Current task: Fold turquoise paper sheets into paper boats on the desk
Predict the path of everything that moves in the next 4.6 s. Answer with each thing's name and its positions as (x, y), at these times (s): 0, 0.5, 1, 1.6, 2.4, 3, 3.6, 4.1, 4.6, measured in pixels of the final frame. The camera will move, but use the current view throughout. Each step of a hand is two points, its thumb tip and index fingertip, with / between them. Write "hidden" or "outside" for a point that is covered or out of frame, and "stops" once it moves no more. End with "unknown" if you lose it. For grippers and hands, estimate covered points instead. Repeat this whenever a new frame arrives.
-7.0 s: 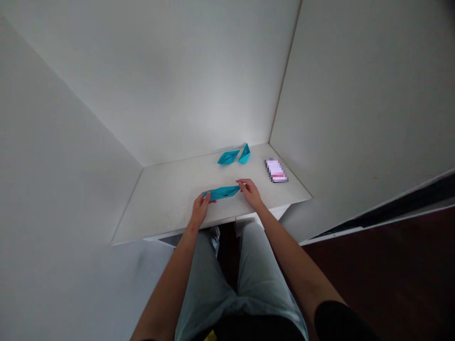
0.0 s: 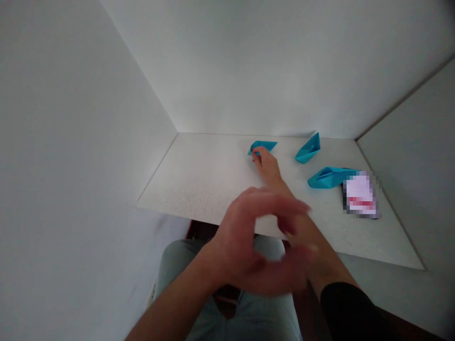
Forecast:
turquoise paper boat: (262, 147) (243, 148) (250, 137) (242, 144) (238, 152) (243, 153) (251, 155) stops
right hand: (254, 155)/(250, 154) (244, 162)/(241, 163) (251, 159)/(247, 160) (248, 163)/(246, 155) (251, 157)/(253, 159) (259, 152)/(258, 154) (268, 146)/(271, 147) (257, 153)/(265, 148) (257, 157)/(256, 155)

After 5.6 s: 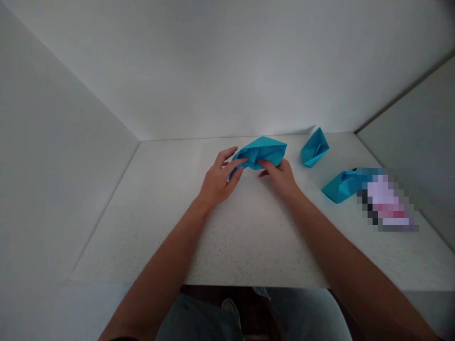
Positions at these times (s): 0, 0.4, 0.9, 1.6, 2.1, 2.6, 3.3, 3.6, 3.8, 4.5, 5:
turquoise paper boat: (259, 153) (253, 160) (253, 159) (254, 157) (251, 154) (257, 167) (256, 154) (257, 158) (257, 163) (243, 166) (245, 194)
left hand: (242, 170)/(247, 159) (237, 165)/(235, 154) (230, 165)/(233, 157) (229, 156)/(224, 158) (210, 151)/(204, 155) (235, 160)/(233, 164) (207, 146)/(209, 152) (207, 147)/(207, 152) (208, 148)/(209, 153) (192, 144)/(195, 159) (210, 155)/(216, 155)
right hand: (257, 160)/(257, 162) (260, 166)/(260, 163) (267, 156)/(277, 143) (257, 161)/(272, 141) (270, 149)/(270, 146) (281, 145)/(273, 137) (300, 139)/(292, 136) (303, 138)/(292, 140) (324, 136)/(296, 142) (278, 148)/(274, 146) (273, 167)/(267, 157)

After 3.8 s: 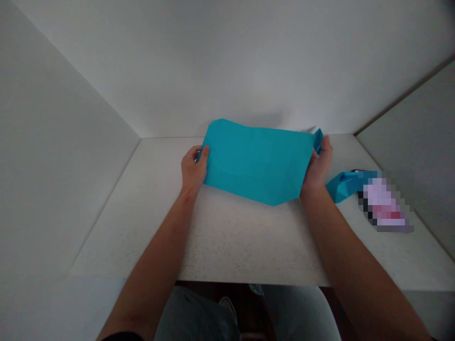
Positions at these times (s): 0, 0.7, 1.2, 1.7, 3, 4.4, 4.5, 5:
turquoise paper boat: (257, 162) (244, 164) (244, 192) (248, 175) (261, 161) (232, 171) stops
left hand: (208, 146)/(209, 151) (192, 142)/(196, 156) (210, 153)/(216, 153) (207, 155)/(207, 142) (215, 147)/(211, 151) (233, 172)/(221, 154) (232, 171)/(218, 154) (232, 170)/(215, 154)
right hand: (323, 136)/(296, 142) (277, 148)/(274, 146) (272, 166)/(267, 156) (284, 151)/(281, 137) (308, 142)/(291, 136) (259, 162)/(263, 144) (263, 159)/(274, 138) (251, 175)/(248, 155)

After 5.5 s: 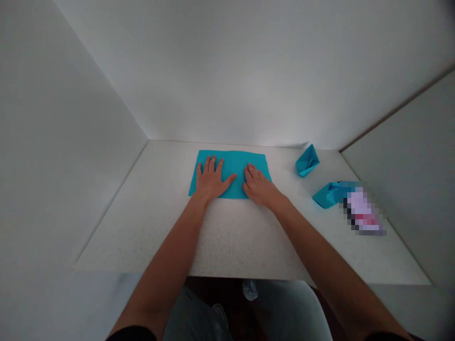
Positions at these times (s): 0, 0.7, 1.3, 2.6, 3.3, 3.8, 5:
turquoise paper boat: (332, 194) (332, 194) (332, 194) (332, 194) (332, 194) (332, 194) (301, 184)
turquoise paper boat: (231, 174) (231, 174) (231, 174) (231, 174) (201, 182) (162, 197) (153, 204)
left hand: (233, 174)/(221, 160) (229, 169)/(215, 157) (230, 165)/(214, 153) (232, 165)/(211, 151) (197, 181)/(164, 173) (179, 220)/(164, 203) (197, 215)/(189, 200)
right hand: (241, 181)/(244, 168) (239, 169)/(252, 155) (239, 169)/(252, 155) (264, 208)/(265, 186) (276, 228)/(282, 200) (275, 227)/(280, 200) (310, 209)/(299, 206)

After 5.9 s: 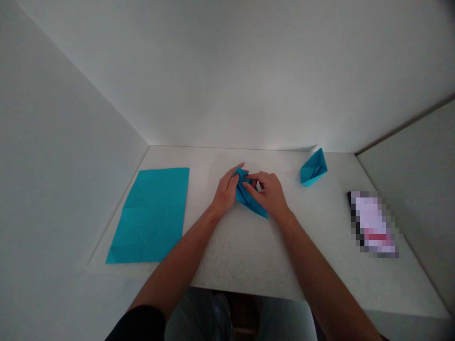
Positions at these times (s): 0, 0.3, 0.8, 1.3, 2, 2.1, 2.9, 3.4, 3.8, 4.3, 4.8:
turquoise paper boat: (247, 194) (253, 199) (251, 186) (253, 181) (250, 176) (251, 172) (249, 172) (246, 171) (240, 185) (240, 181) (235, 188)
left hand: (238, 173)/(244, 165) (249, 185)/(254, 169) (252, 187)/(244, 167) (256, 197)/(242, 167) (244, 180)/(235, 160) (247, 182)/(234, 158) (237, 181)/(240, 179) (238, 173)/(238, 167) (237, 172)/(229, 172) (232, 169)/(229, 170) (233, 169)/(227, 166)
right hand: (243, 183)/(246, 181) (248, 181)/(250, 187) (264, 173)/(265, 181) (274, 166)/(271, 173) (255, 181)/(252, 174) (258, 176)/(258, 173) (260, 173)/(255, 173) (251, 181)/(250, 163) (243, 191)/(239, 175) (245, 187)/(243, 168) (239, 197)/(236, 180)

